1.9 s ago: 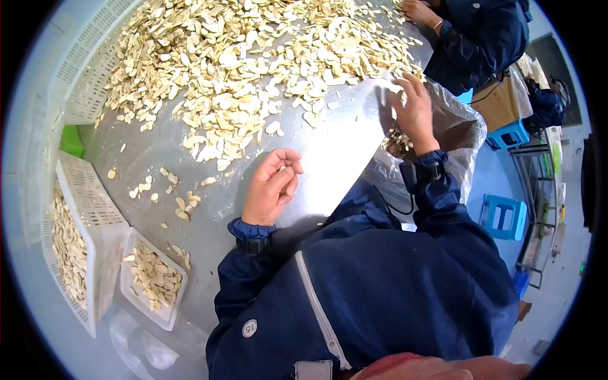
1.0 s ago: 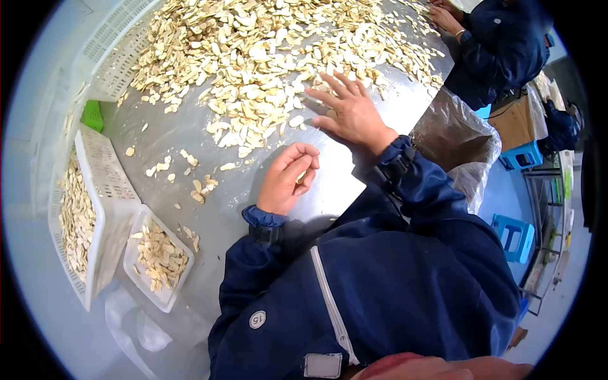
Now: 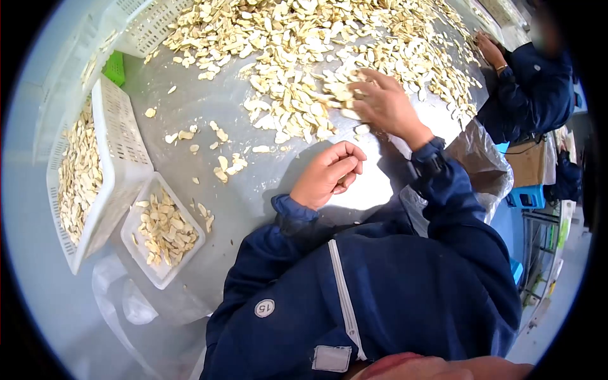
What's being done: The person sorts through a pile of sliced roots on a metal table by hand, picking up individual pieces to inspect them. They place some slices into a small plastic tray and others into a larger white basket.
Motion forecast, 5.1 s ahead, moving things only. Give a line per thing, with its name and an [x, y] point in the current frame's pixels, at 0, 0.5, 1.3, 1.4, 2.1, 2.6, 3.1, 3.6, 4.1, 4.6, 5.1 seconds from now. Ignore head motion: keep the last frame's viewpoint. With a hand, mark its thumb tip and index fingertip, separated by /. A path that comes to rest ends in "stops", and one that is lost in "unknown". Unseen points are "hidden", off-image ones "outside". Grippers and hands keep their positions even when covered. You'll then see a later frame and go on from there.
pale root slice: hidden hidden [323, 95] [277, 115] hidden hidden hidden hidden hidden hidden hidden
left hand: [354, 159]/[361, 160] [355, 159]/[362, 159] [356, 161]/[363, 161] [355, 161]/[362, 159] [360, 168]/[364, 168] [183, 193]/[178, 188] [183, 191]/[179, 187] [182, 196]/[170, 194] [254, 194]/[264, 187] [315, 145]/[348, 147] [355, 172]/[365, 183]
right hand: [358, 102]/[354, 87] [341, 104]/[337, 83] [328, 97]/[335, 93] [284, 118]/[287, 108] [364, 102]/[340, 80] [391, 136]/[387, 124] [377, 103]/[373, 93] [384, 109]/[382, 102] [378, 117]/[377, 107] [394, 125]/[388, 114] [352, 126]/[352, 120]

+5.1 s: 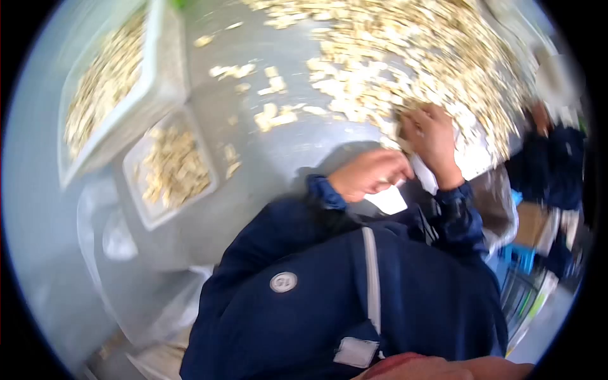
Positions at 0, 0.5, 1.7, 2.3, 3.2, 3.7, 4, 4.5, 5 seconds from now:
left hand: [405, 164]/[409, 177] [404, 208]/[401, 209] [407, 191]/[412, 197] [405, 201]/[408, 200] [204, 206]/[197, 215] [197, 202]/[189, 209] [202, 206]/[185, 204] [196, 204]/[185, 204] [166, 193]/[156, 189]
right hand: [408, 121]/[410, 116] [302, 116]/[277, 84] [397, 105]/[392, 94] [416, 138]/[412, 128] [432, 111]/[428, 105] [429, 121]/[429, 109] [419, 123]/[418, 109] [431, 127]/[430, 115] [447, 146]/[447, 133]

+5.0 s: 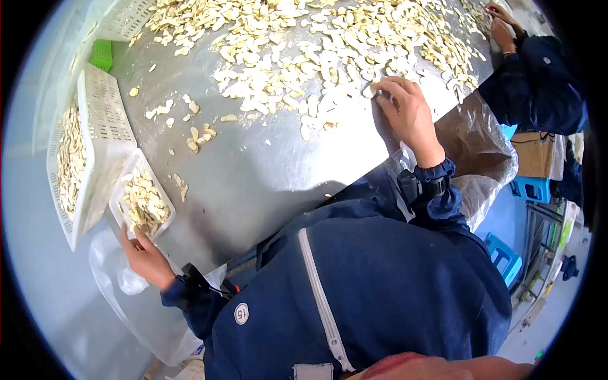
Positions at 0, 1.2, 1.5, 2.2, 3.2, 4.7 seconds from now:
left hand: [137, 229]/[130, 229] [299, 114]/[306, 112] [299, 115]/[308, 115] [278, 105]/[302, 114] [278, 105]/[291, 109] [275, 105]/[289, 106]
right hand: [381, 100]/[377, 85] [360, 107]/[357, 100] [365, 106]/[365, 99] [346, 136]/[338, 120] [414, 88]/[420, 86] [385, 101]/[380, 86]

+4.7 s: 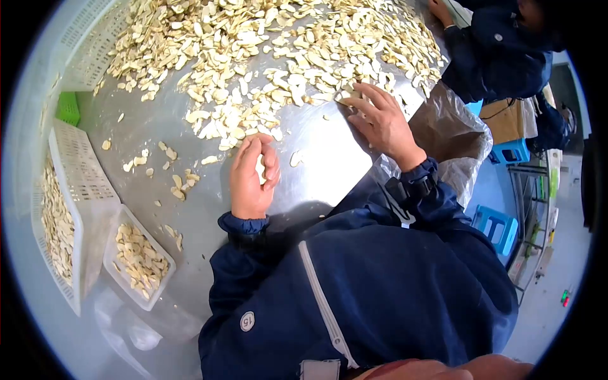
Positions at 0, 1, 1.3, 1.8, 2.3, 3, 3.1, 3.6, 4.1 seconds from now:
handful of pale root slices: [260, 169] [263, 170] [265, 171] [270, 173] [262, 156] [262, 154] [268, 174] [244, 167] hidden
pale oval root slice: hidden hidden [366, 81] [341, 102] [295, 141] [288, 145] [278, 145] hidden hidden
pale root slice: hidden hidden hidden hidden hidden hidden hidden [377, 88] [247, 146]
left hand: [255, 140]/[268, 138] [259, 141]/[271, 140] [262, 141]/[274, 140] [268, 143]/[281, 144] [277, 145]/[281, 150] [279, 143]/[279, 146] [266, 143]/[272, 147] [230, 143]/[241, 138] [244, 141]/[263, 136]
right hand: [358, 114]/[352, 101] [377, 81]/[364, 65] [379, 81]/[375, 74] [355, 99]/[349, 91] [300, 143]/[295, 132] [300, 150]/[292, 137] [315, 137]/[307, 122] [384, 88]/[382, 84] [274, 152]/[256, 134]

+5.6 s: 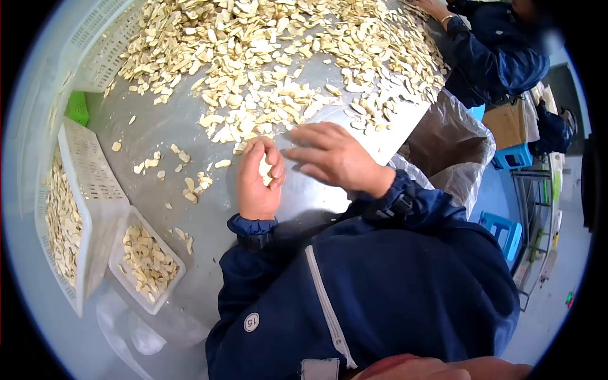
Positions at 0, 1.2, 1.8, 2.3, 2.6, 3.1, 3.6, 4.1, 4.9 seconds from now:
handful of pale root slices: [265, 170] [270, 169] [285, 174] [291, 171] [291, 174] [290, 170] [289, 179] [293, 192] [294, 183]
pale oval root slice: hidden hidden [396, 80] [317, 136] hidden hidden hidden hidden hidden
left hand: [258, 142]/[268, 145] [263, 141]/[273, 146] [282, 146]/[293, 150] [284, 142]/[304, 148] [287, 147]/[297, 156] [283, 147]/[303, 141] [290, 157]/[297, 159] [303, 162]/[309, 176] [301, 157]/[308, 160]
right hand: [306, 166]/[293, 153] [429, 111]/[428, 102] [400, 78]/[394, 73] [341, 131]/[327, 113] [397, 88]/[391, 78] [370, 83]/[368, 79] [313, 97]/[305, 88] [285, 149]/[265, 131] [385, 116]/[382, 107]

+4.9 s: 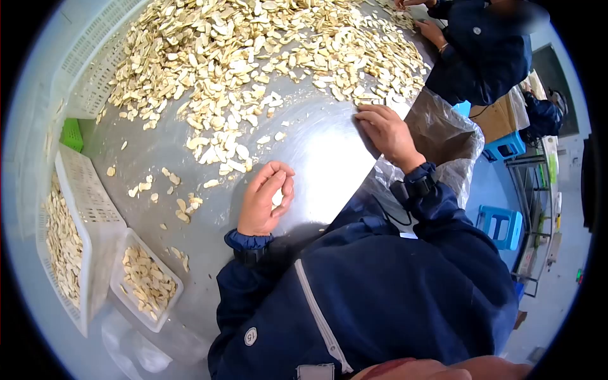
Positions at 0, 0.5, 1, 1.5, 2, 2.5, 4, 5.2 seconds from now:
left hand: [282, 172]/[289, 174] [281, 171]/[289, 173] [280, 171]/[290, 172] [281, 170]/[291, 173] [282, 168]/[290, 173] [280, 168]/[290, 171] [276, 172]/[282, 159] [275, 169]/[281, 165]
right hand: [364, 123]/[360, 115] [359, 92]/[361, 84] [364, 78]/[354, 69] [352, 89]/[343, 79] [353, 126]/[352, 117] [372, 84]/[367, 74] [386, 86]/[384, 72] [300, 115]/[293, 114]

